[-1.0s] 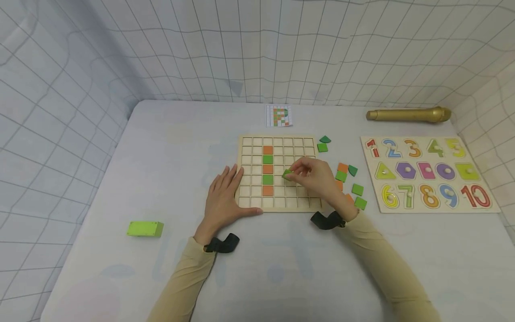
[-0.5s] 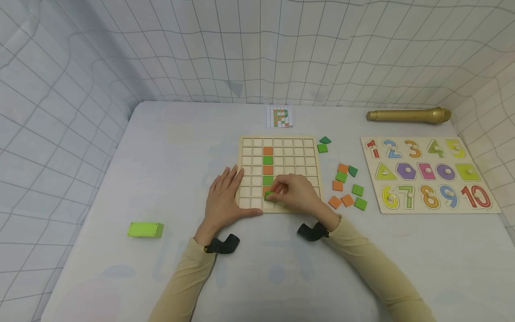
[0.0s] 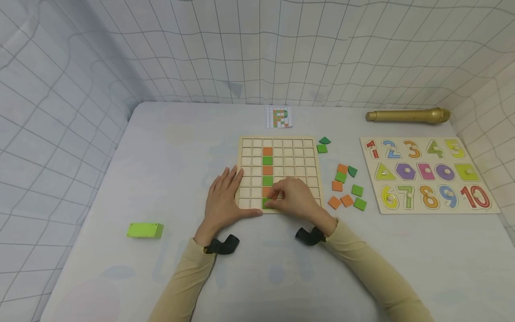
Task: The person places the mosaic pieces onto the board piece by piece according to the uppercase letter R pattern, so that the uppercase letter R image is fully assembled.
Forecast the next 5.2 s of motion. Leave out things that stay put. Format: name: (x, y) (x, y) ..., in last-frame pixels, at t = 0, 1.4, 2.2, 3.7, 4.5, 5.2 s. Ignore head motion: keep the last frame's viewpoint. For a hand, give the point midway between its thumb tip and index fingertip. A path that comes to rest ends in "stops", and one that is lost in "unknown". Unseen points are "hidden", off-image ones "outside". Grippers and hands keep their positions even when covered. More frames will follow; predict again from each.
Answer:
right hand: (259, 202) (261, 200) (287, 150) (316, 148) (318, 153) (318, 155)

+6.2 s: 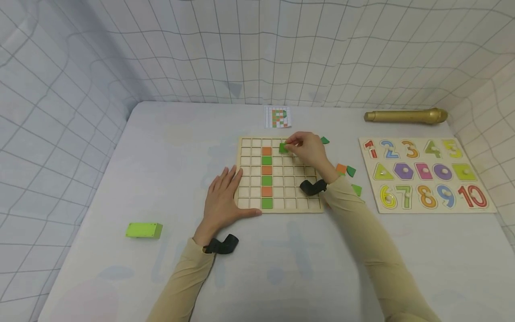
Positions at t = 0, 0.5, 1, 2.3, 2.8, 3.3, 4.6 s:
right hand: (278, 146) (271, 148) (271, 150) (298, 136) (326, 139) (331, 158) (329, 166)

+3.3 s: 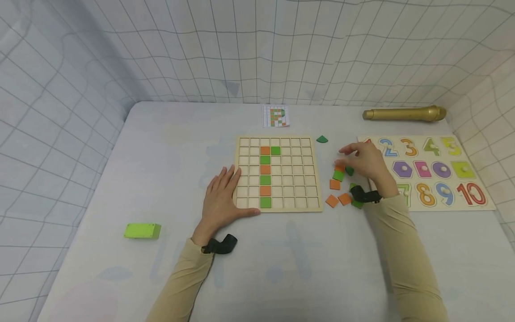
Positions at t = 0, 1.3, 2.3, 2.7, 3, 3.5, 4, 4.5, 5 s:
orange square tile: (340, 167) (337, 164) (295, 152) (287, 151) stops
right hand: (330, 157) (328, 165) (287, 151) (279, 149) (278, 148) (278, 150) (278, 151) (286, 144) (313, 134)

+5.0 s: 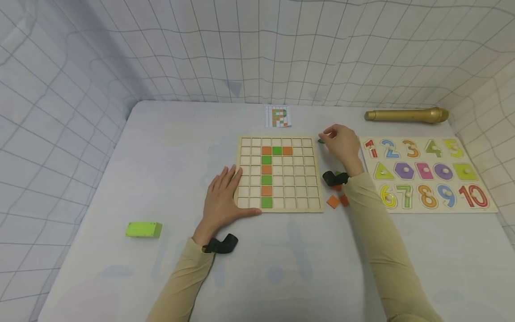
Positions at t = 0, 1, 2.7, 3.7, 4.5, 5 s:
dark green quarter-circle tile: (322, 140) (323, 141) (297, 149) stops
right hand: (314, 134) (317, 142) (290, 149) (289, 153) (319, 144) (333, 160)

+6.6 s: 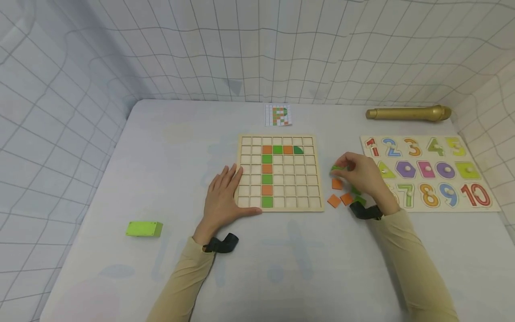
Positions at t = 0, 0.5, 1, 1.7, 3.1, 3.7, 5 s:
light green square tile: (336, 169) (312, 161) (300, 159) stops
right hand: (326, 170) (305, 163) (293, 158) (292, 157) (315, 144) (343, 154) (344, 169)

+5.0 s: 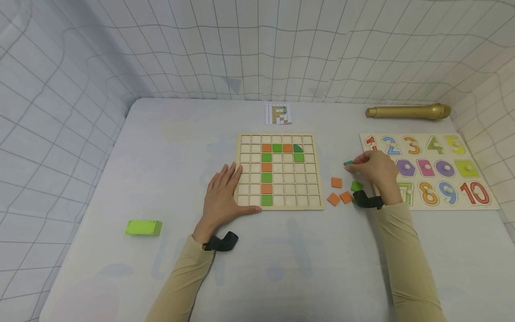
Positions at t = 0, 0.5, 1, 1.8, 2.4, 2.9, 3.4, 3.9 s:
dark green quarter-circle tile: (348, 164) (346, 162) (332, 160) (300, 167) stops
right hand: (343, 168) (339, 165) (327, 161) (294, 165) stops

